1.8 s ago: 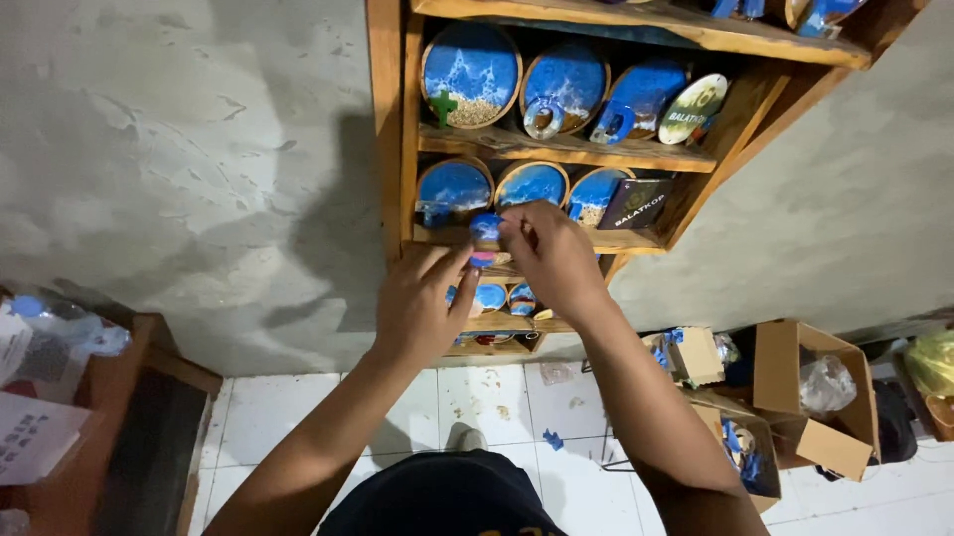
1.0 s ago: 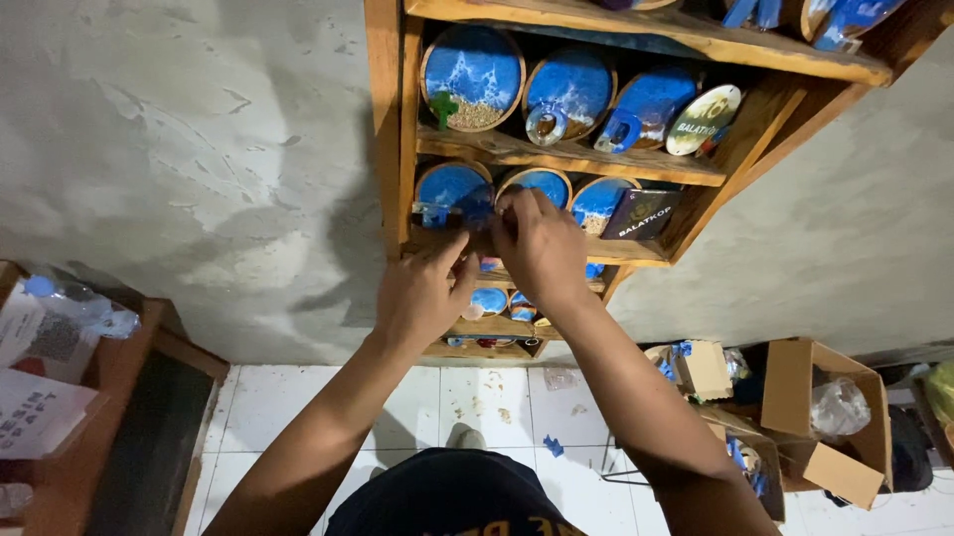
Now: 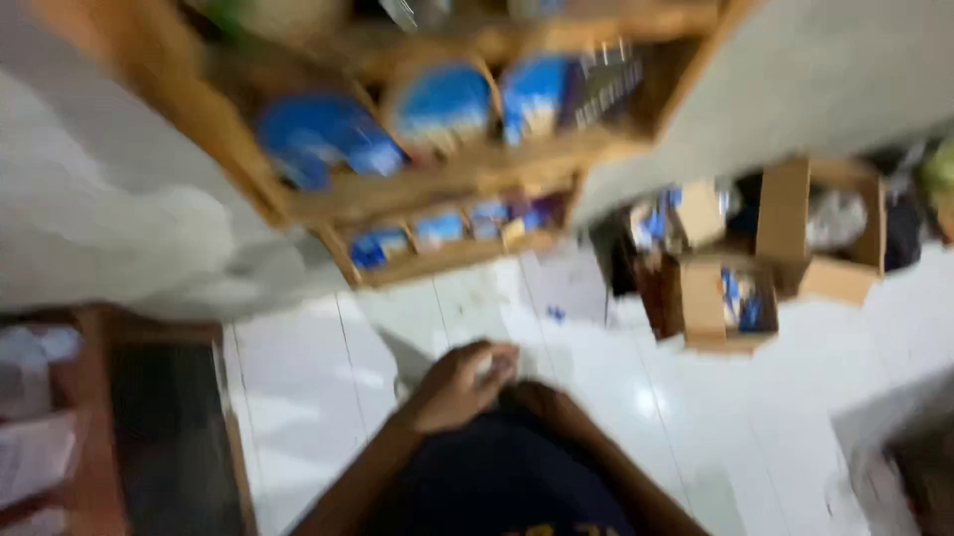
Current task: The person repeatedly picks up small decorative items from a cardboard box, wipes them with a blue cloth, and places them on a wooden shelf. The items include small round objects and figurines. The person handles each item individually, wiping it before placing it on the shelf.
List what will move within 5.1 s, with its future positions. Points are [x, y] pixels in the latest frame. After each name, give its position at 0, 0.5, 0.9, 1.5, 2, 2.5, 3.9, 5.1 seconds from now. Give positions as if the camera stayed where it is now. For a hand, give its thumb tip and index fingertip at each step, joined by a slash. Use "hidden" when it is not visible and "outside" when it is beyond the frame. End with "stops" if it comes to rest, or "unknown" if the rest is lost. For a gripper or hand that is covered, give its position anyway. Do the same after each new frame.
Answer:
blue wiping cloth: [653, 225] [653, 225] [653, 225] [653, 225] [653, 225] [653, 225] [653, 225] [845, 199]
clear plastic bag: [836, 219] [836, 219] [836, 219] [836, 219] [836, 219] [817, 231] [845, 212] [845, 212]
left hand: [510, 369]/[517, 352] [582, 324]/[576, 316] [496, 344]/[489, 344] [813, 278]/[799, 277] [867, 265]/[864, 262] [854, 273]/[836, 274] [794, 250]/[785, 254] [774, 250]/[759, 244]
right hand: [519, 397]/[515, 398] [674, 390]/[666, 389] [787, 400]/[769, 403] [831, 345]/[824, 349] [891, 277]/[885, 285] [811, 261]/[809, 264] [798, 249]/[793, 250] [860, 207]/[864, 205]

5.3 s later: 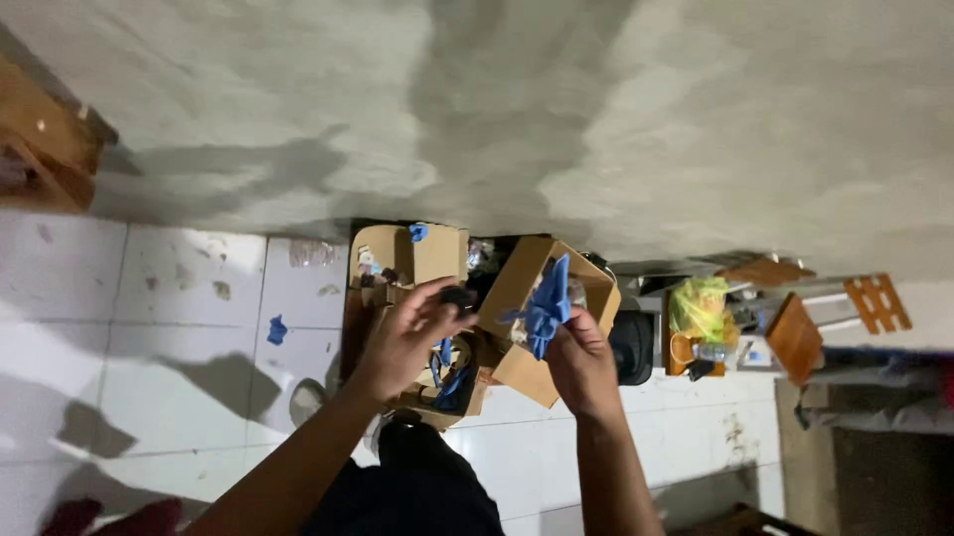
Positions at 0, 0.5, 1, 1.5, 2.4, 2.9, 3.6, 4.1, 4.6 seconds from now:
small round dark glossy ornament: [458, 298] hidden hidden hidden hidden hidden hidden [821, 435] [772, 416]
blue wiping cloth: [546, 307] [671, 357] [689, 382] [715, 377] [725, 375] [717, 371] [758, 392] [782, 385] [750, 379]
left hand: [454, 317]/[458, 286] [690, 407]/[703, 365] [720, 422]/[723, 430] [761, 429]/[753, 436] [756, 417]/[762, 387] [823, 448]/[808, 406] [756, 423]/[747, 419] [829, 461]/[814, 408] [784, 438]/[760, 402]
right hand: [549, 320]/[550, 317] [694, 380]/[707, 374] [733, 404]/[751, 392] [742, 404]/[755, 407] [751, 402]/[740, 401] [741, 404]/[747, 404] [781, 415]/[789, 414] [811, 420]/[806, 401] [769, 410]/[780, 388]

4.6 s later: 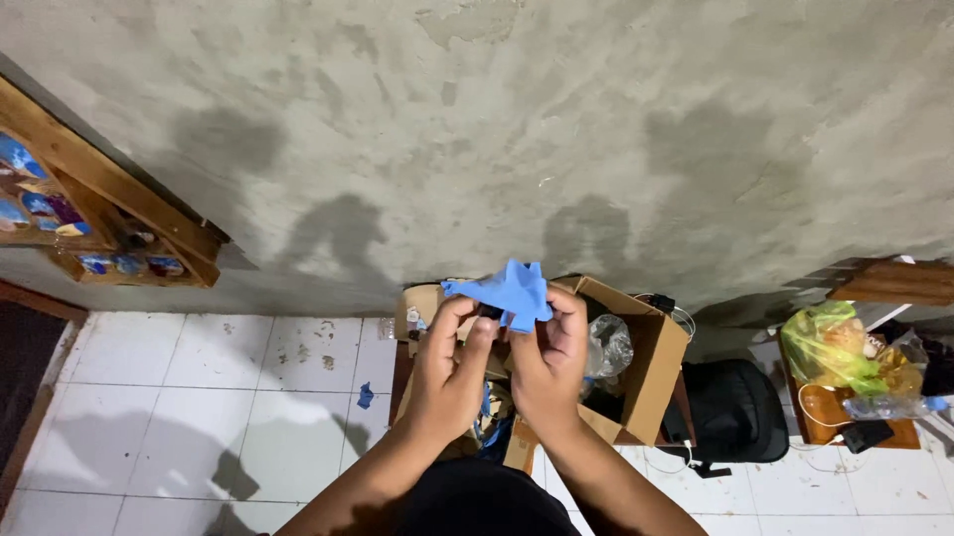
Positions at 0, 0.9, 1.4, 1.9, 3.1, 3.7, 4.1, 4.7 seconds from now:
small round dark glossy ornament: [490, 311] hidden hidden hidden hidden [295, 314] [330, 332] [405, 323]
blue wiping cloth: [510, 293] [522, 270] [492, 441] [489, 479] [341, 281] [325, 289] [397, 326] [424, 319]
left hand: [485, 324]/[497, 306] [429, 274]/[427, 268] [455, 431]/[459, 423] [480, 413]/[475, 404] [292, 301]/[336, 269] [265, 330]/[323, 293] [290, 337]/[365, 318] [391, 339]/[435, 309]
right hand: [519, 317]/[534, 296] [533, 283]/[528, 286] [493, 457]/[495, 463] [492, 483]/[490, 493] [321, 314]/[333, 306] [310, 325]/[321, 319] [401, 347]/[417, 344] [403, 351]/[413, 344]

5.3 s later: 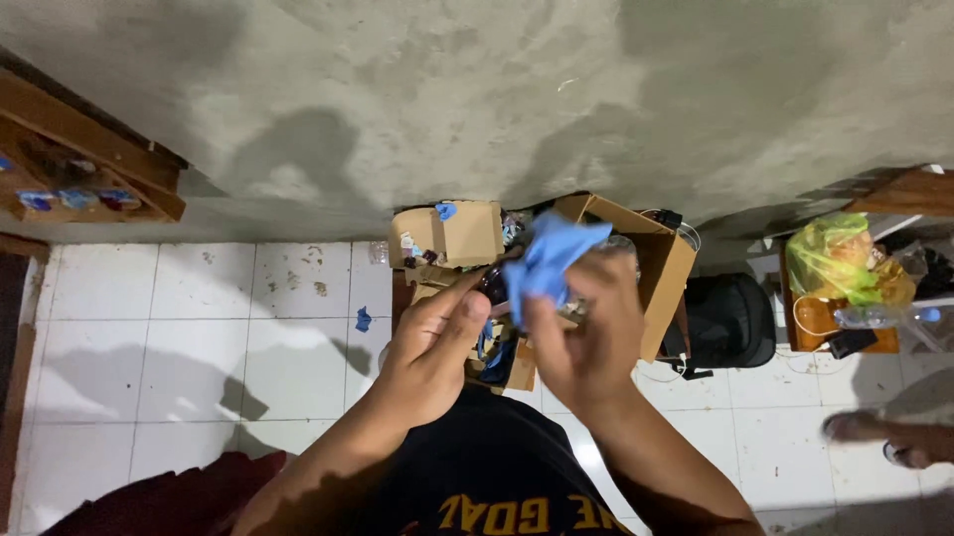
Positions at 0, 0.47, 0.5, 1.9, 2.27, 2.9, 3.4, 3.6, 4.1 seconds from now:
small round dark glossy ornament: [498, 286] [516, 255] [518, 252] [546, 242] [552, 267] [550, 255] [548, 253] [544, 250] hidden
blue wiping cloth: [549, 261] [571, 227] [571, 224] [585, 216] [598, 236] [595, 231] [579, 248] [576, 246] [577, 258]
left hand: [471, 303]/[519, 279] [494, 253]/[545, 281] [496, 250]/[547, 278] [526, 251]/[527, 225] [536, 270]/[547, 272] [539, 281]/[535, 227] [538, 276]/[540, 218] [540, 271]/[540, 212] [534, 285]/[531, 292]
right hand: [530, 288]/[540, 277] [568, 253]/[589, 244] [573, 251]/[592, 242] [591, 252]/[590, 240] [610, 272]/[597, 238] [595, 271]/[593, 244] [584, 271]/[564, 231] [584, 275]/[574, 220] [565, 293]/[570, 269]

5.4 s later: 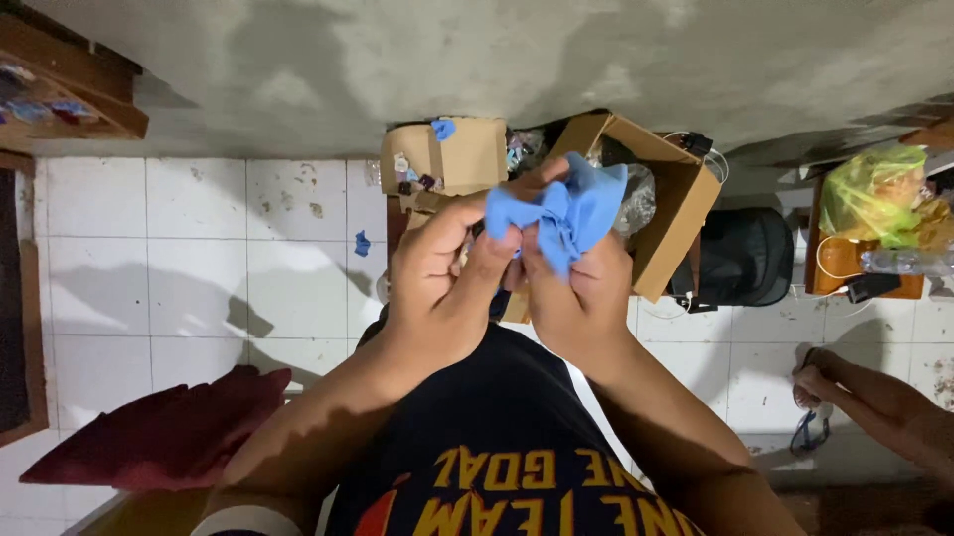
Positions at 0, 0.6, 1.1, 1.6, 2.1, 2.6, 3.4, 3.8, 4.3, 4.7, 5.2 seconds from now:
small round dark glossy ornament: hidden hidden [473, 177] [457, 202] [396, 245] [283, 247] outside outside outside outside outside
blue wiping cloth: [566, 208] [565, 196] [521, 198] [563, 211] [484, 253] [475, 261] stops
left hand: [500, 230]/[549, 198] [518, 233]/[544, 161] [474, 199]/[488, 142] [439, 189]/[471, 175] [399, 227]/[410, 232] [260, 261]/[286, 223] outside outside outside outside outside
right hand: [541, 233]/[530, 263] [546, 224]/[541, 216] [538, 196]/[529, 163] [540, 210]/[531, 217] [478, 262]/[492, 278] [422, 234]/[422, 236] outside outside outside outside outside

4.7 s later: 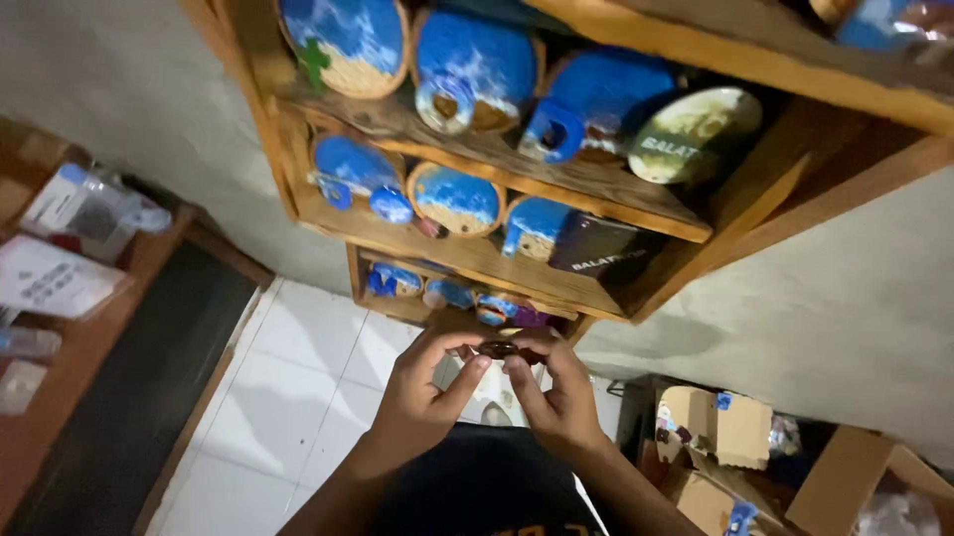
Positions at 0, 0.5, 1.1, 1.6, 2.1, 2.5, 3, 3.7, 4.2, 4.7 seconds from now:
small round dark glossy ornament: [498, 350] [496, 257] [493, 242] [493, 243] [497, 242] [497, 242] hidden hidden hidden hidden
clear plastic bag: [899, 517] [899, 517] [899, 517] [899, 517] [899, 517] [899, 517] [899, 517] [899, 517] [899, 517] outside
left hand: [482, 360]/[482, 343] [426, 312]/[436, 267] [444, 299]/[459, 241] [450, 299]/[469, 242] [448, 375]/[474, 342] [548, 485]/[557, 475] outside outside outside outside/[895, 533]
right hand: [514, 364]/[511, 347] [482, 267]/[510, 265] [476, 251]/[493, 266] [479, 251]/[495, 272] [486, 389]/[494, 388] [545, 488]/[559, 472] outside outside outside outside

